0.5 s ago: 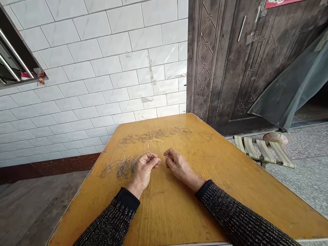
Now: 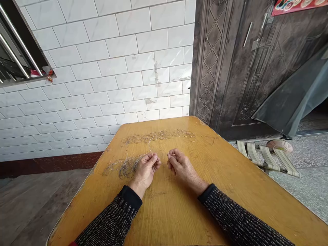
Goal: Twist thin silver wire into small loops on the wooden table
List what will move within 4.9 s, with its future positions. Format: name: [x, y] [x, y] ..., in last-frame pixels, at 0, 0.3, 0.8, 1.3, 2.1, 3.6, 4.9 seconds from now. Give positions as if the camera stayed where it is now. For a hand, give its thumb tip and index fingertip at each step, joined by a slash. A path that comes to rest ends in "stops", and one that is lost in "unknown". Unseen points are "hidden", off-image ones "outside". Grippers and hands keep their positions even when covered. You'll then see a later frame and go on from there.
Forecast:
thin silver wire loop: [158, 153] [160, 153] [163, 152] [165, 158] [161, 161] [167, 169] [167, 172]
left hand: [158, 156]/[155, 157] [158, 157]/[158, 157] [161, 161]/[161, 161] [164, 162]/[165, 159] [158, 158]/[159, 159] [166, 173]/[166, 176] [166, 177]/[167, 181]
right hand: [167, 154]/[168, 157] [168, 153]/[170, 156] [166, 157]/[167, 158] [165, 159]/[168, 163] [165, 163]/[167, 169] [173, 151]/[170, 147] [172, 158]/[164, 155]

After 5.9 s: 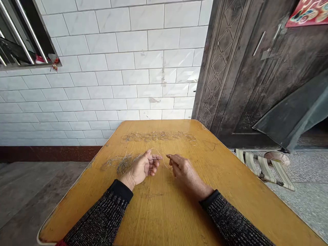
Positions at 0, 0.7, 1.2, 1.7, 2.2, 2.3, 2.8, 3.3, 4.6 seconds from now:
thin silver wire loop: [160, 158] [161, 159] [161, 159] [159, 160] [162, 163] [162, 164] [164, 166] [165, 166] [165, 161]
left hand: [152, 152]/[161, 159] [162, 157]/[162, 161] [163, 159]/[164, 162] [157, 156]/[157, 159] [160, 159]/[159, 164] [161, 159]/[160, 164] [163, 163]/[163, 165] [165, 164]/[164, 166] [161, 159]/[161, 157]
right hand: [172, 161]/[164, 159] [168, 165]/[162, 164] [171, 168]/[164, 164] [165, 165]/[161, 160] [167, 165]/[166, 169] [168, 164]/[166, 168] [169, 163]/[167, 164] [170, 163]/[168, 166] [169, 163]/[168, 160]

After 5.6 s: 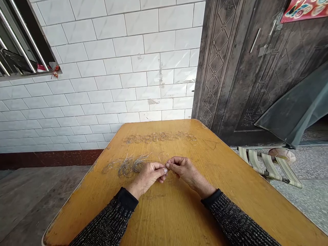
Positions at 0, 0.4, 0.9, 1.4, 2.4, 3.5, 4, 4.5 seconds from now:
thin silver wire loop: [167, 167] [167, 171] [167, 169] [166, 169] [167, 169] [164, 175] stops
left hand: [169, 170]/[168, 176] [159, 158]/[158, 159] [161, 162]/[159, 163] [161, 162]/[159, 162] [162, 162]/[159, 164] [157, 164]/[155, 169] [162, 169]/[161, 171] [162, 168]/[158, 170]
right hand: [165, 164]/[168, 169] [166, 165]/[173, 171] [166, 164]/[171, 170] [166, 163]/[173, 171] [165, 163]/[172, 171] [163, 171]/[171, 176] stops

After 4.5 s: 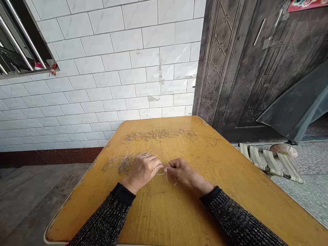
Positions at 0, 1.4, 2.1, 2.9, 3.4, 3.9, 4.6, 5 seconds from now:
thin silver wire loop: [164, 172] [164, 163] [164, 162] [124, 137] [124, 137] [124, 137] hidden hidden
left hand: [162, 165]/[158, 168] [161, 162]/[161, 161] [162, 163]/[162, 161] [125, 135]/[124, 134] unknown
right hand: [164, 170]/[172, 175] [167, 157]/[171, 165] [167, 159]/[171, 164] [168, 158]/[172, 167] [167, 160]/[172, 170] [167, 161]/[172, 170] [163, 157]/[160, 155] [160, 160]/[160, 162]

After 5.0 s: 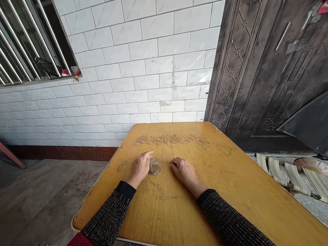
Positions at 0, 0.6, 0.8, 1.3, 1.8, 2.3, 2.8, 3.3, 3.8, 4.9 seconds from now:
thin silver wire loop: hidden hidden hidden hidden [162, 169] [168, 164] [169, 159] [168, 161] [165, 164] [168, 163]
left hand: [148, 157]/[153, 153] [154, 167]/[157, 167] [155, 167]/[158, 168] [158, 169]/[160, 169] [158, 168]/[160, 168] [159, 166]/[161, 166] [158, 159]/[160, 160] [158, 157]/[158, 160] [159, 159]/[159, 162] [164, 162]/[168, 159]
right hand: [173, 164]/[171, 167] [165, 173]/[166, 175] [170, 174]/[171, 177] [169, 181]/[171, 186] [170, 184]/[172, 188] [176, 173]/[177, 178] [176, 168]/[175, 172] [177, 172]/[172, 171] [176, 172]/[172, 172] [173, 168]/[172, 172]

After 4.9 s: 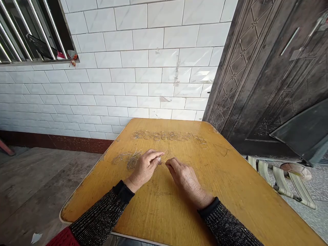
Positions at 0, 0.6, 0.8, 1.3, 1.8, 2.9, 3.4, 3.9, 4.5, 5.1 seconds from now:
thin silver wire loop: [164, 159] [171, 168] [172, 167] [181, 159] [203, 145] [179, 160] [170, 153] [172, 156] [176, 160] [175, 157]
thin silver wire loop: hidden [171, 170] [172, 170] [180, 171] [196, 165] [187, 211] stops
left hand: [160, 158]/[165, 155] [165, 166]/[168, 161] [165, 168]/[167, 161] [161, 165]/[164, 162] [183, 184]/[187, 191] [178, 156]/[179, 156] [169, 153]/[166, 154] [175, 162]/[174, 161] [175, 162]/[174, 157] [172, 158]/[170, 157]
right hand: [169, 165]/[168, 168] [179, 160]/[177, 164] [181, 159]/[178, 163] [187, 155]/[186, 156] [206, 145]/[205, 147] [183, 155]/[180, 156] [192, 148]/[193, 145] [186, 150]/[182, 151] [177, 156]/[177, 163] [182, 154]/[179, 154]

